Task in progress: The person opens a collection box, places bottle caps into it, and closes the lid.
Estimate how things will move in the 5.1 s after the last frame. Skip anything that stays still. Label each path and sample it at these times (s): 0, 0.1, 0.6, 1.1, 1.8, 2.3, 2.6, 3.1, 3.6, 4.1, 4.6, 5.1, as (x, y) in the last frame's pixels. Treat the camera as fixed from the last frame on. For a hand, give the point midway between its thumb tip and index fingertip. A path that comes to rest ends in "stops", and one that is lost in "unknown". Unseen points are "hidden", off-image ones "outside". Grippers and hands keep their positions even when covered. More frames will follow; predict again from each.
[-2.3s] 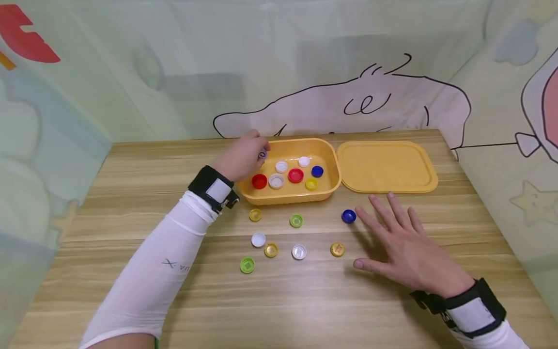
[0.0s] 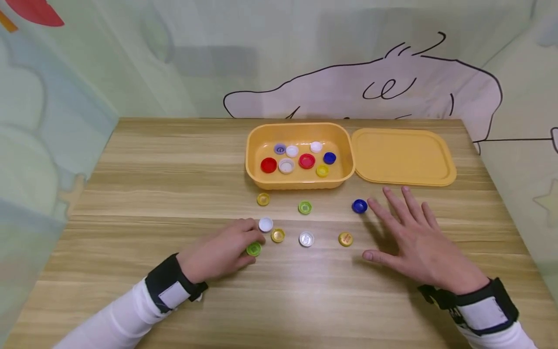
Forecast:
green bottle cap: (254, 249) (254, 250) (252, 217) (267, 171) (277, 176) stops
dark blue bottle cap: (359, 207) (359, 207) (359, 207) (359, 207) (359, 207) (359, 207) (359, 207) (359, 207) (359, 207) (360, 209) (358, 197) (322, 162)
left hand: (266, 251) (266, 251) (266, 220) (280, 178) (285, 170) (278, 166) (262, 166) (230, 174) (222, 181) (221, 183) unknown
right hand: (373, 225) (373, 225) (374, 226) (376, 227) (376, 228) (374, 223) (370, 216) (363, 207) (359, 211) (358, 213) (356, 202) (322, 173)

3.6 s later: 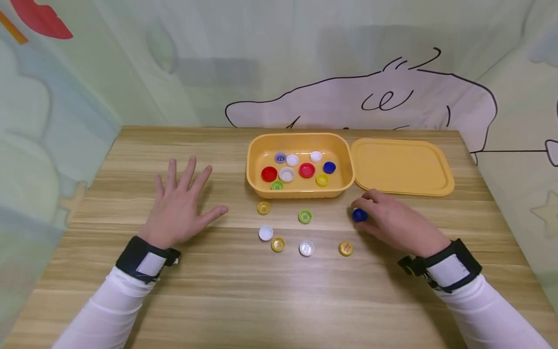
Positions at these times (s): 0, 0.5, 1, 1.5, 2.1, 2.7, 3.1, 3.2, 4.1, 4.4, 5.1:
dark blue bottle cap: (359, 215) (360, 217) (358, 205) (323, 171) (303, 174) (302, 182) stops
green bottle cap: (304, 217) (304, 217) (304, 217) (304, 217) (304, 217) (304, 217) (304, 217) (304, 217) (313, 197) (315, 190) (327, 146)
right hand: (359, 219) (358, 221) (356, 210) (322, 181) (304, 180) (307, 181) (308, 210) (306, 220) (305, 223) (317, 198) (328, 152)

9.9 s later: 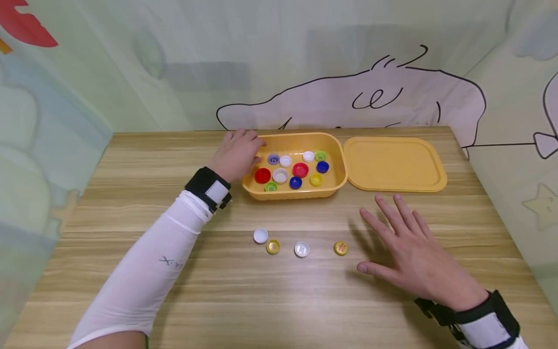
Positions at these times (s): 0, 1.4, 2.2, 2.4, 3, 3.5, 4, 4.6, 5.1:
white bottle cap: (260, 237) (260, 237) (258, 239) (257, 234) (261, 167) (272, 158) (271, 167) stops
left hand: (270, 155) (267, 230) (268, 241) (268, 235) (272, 172) (280, 159) (277, 153) (247, 170) (230, 189)

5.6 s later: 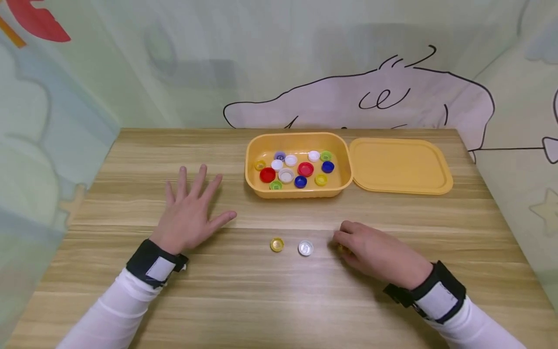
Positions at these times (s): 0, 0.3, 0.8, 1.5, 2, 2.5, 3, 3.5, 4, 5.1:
golden cap with red print: (341, 248) (346, 227) (326, 162) (301, 156) stops
white cap with gray print: (305, 248) (305, 248) (305, 248) (305, 248) (305, 248) (305, 248) (305, 251) (306, 248) (331, 184) (334, 182)
right hand: (342, 250) (344, 232) (325, 170) (306, 150) (310, 159) (312, 212) (304, 256) (306, 250) (330, 193) (337, 174)

